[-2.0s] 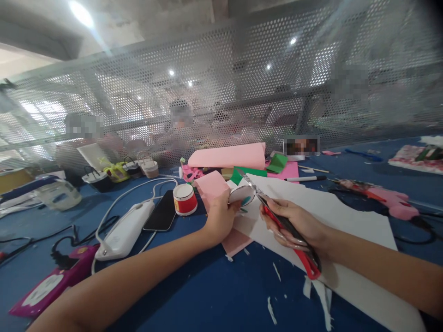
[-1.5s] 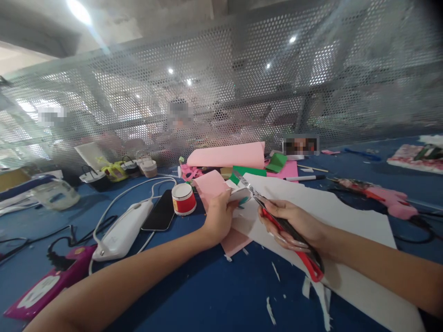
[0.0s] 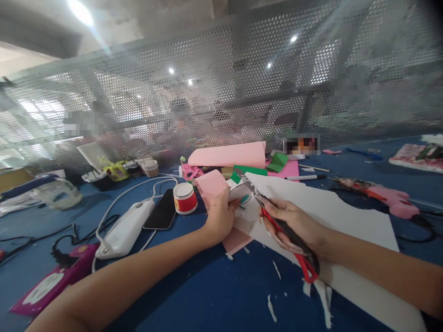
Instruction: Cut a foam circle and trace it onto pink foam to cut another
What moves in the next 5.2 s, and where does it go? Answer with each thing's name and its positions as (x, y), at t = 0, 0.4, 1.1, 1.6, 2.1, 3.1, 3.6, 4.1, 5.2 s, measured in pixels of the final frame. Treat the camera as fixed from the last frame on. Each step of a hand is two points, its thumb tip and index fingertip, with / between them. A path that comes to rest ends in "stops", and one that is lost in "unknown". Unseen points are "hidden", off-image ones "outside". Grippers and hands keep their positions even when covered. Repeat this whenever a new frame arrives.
white foam circle: (239, 192) (235, 183) (250, 191) (255, 183) (255, 182) (246, 188) (248, 189) (248, 192) (240, 190)
red and black utility knife: (287, 232) (291, 214) (290, 207) (292, 204) (291, 203) (289, 202) (288, 214) (287, 216) (304, 189)
left hand: (237, 201)/(238, 197) (244, 197)/(228, 175) (250, 206)/(243, 185) (229, 181)/(231, 184) (239, 191)/(231, 179) (247, 204)/(238, 176) (252, 207)/(238, 179) (252, 209)/(244, 179) (247, 203)/(233, 181)
right hand: (259, 203)/(263, 216) (274, 186)/(275, 199) (268, 192)/(272, 181) (270, 191)/(270, 183) (270, 188)/(274, 178) (270, 194)/(269, 176) (268, 186)/(267, 183) (267, 186)/(268, 187) (313, 163)/(296, 179)

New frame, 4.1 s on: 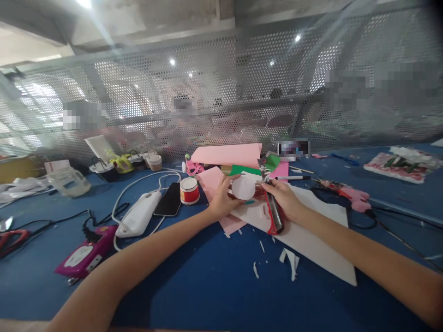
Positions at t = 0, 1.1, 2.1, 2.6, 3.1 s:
white foam circle: (244, 187) (237, 185) (205, 207) (201, 208) (201, 208)
red and black utility knife: (273, 207) (285, 183) (272, 187) (294, 176) (291, 187)
large white foam sheet: (294, 223) (294, 223) (294, 223) (298, 215) (270, 231)
left hand: (246, 201)/(241, 177) (242, 197)/(231, 178) (208, 220)/(202, 204) (265, 235)/(261, 202) (217, 185)/(209, 165)
right hand: (259, 183)/(260, 184) (293, 167)/(281, 178) (271, 179)/(277, 185) (296, 170)/(299, 179) (284, 177)/(286, 186)

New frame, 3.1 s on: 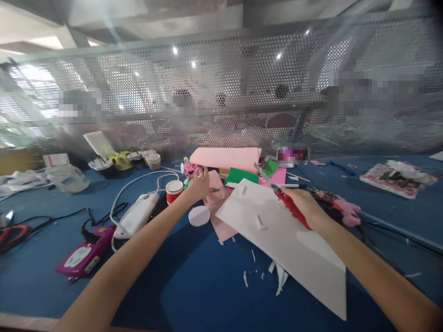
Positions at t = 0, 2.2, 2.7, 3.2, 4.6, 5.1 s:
white foam circle: (199, 216) (199, 216) (199, 216) (191, 202) (242, 205) (242, 209)
red and black utility knife: (287, 200) (289, 182) (291, 195) stops
long pink foam strip: (218, 203) (279, 213) (274, 220) (268, 231) stops
white marker pen: hidden hidden hidden hidden (286, 186) (294, 157)
left hand: (215, 189)/(208, 168) (226, 191)/(228, 180) unknown
right hand: (281, 188)/(282, 197) (283, 188)/(284, 181) (282, 186)/(283, 173) (279, 189)/(278, 176) (285, 186)/(283, 184) (287, 156)/(290, 159)

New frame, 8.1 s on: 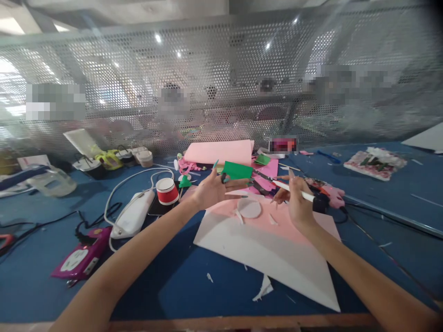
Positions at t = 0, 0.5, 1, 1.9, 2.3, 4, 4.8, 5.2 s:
white marker pen: (296, 191) (294, 191) (292, 192) (291, 193) (292, 193) (292, 193) (280, 205) (280, 207)
left hand: (221, 167)/(234, 181) (224, 173)/(230, 183) (238, 193)/(226, 182) (228, 192)/(236, 177) (229, 189)/(227, 167) (215, 182)/(223, 179) (209, 214)/(226, 183) unknown
right hand: (290, 177)/(282, 179) (285, 178)/(280, 182) (284, 179)/(278, 184) (283, 179)/(279, 186) (284, 179)/(278, 185) (277, 183)/(274, 186) (267, 215)/(272, 208) (275, 222)/(270, 211)

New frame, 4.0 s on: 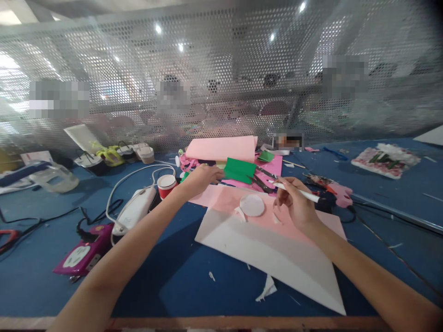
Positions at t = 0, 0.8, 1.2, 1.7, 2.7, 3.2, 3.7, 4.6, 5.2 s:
long pink foam strip: (267, 214) (266, 216) (267, 216) (269, 209) (244, 222) (237, 211) stops
white marker pen: (298, 192) (285, 203) (285, 206) (287, 198) (276, 198) (296, 184) (286, 191) (279, 192) (282, 192)
large white foam sheet: (274, 244) (274, 244) (274, 244) (274, 244) (274, 244) (274, 244) (267, 238) (274, 221) (274, 221)
left hand: (217, 179)/(226, 176) (211, 212)/(229, 180) unknown
right hand: (283, 181)/(279, 184) (272, 214)/(276, 207) (279, 221)/(274, 209) (282, 204)/(278, 199) (268, 209)/(265, 194) (283, 181)/(287, 179) (274, 191)/(273, 187) (271, 196)/(267, 188) (274, 193)/(271, 187)

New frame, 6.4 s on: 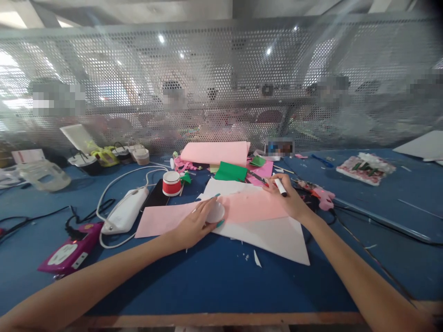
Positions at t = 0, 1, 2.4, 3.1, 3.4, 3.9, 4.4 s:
white foam circle: (215, 212) (193, 206) (242, 206) (245, 206) (241, 202) (238, 200) (244, 201)
long pink foam strip: (225, 212) (213, 209) (194, 206) stops
white marker pen: (280, 186) (267, 199) (280, 190) (278, 190) (280, 191) (289, 190) (293, 188)
left hand: (216, 222)/(219, 198) (198, 215)/(192, 187) (251, 226)/(252, 192) (241, 227)/(248, 196) (235, 216)/(243, 189) (239, 222)/(238, 192) (238, 223)/(241, 189)
right hand: (269, 185)/(270, 180) (255, 212)/(263, 199) (270, 182)/(274, 185) (268, 183)/(269, 185) (268, 183)/(269, 185) (283, 180)/(277, 184) (290, 179)/(277, 183)

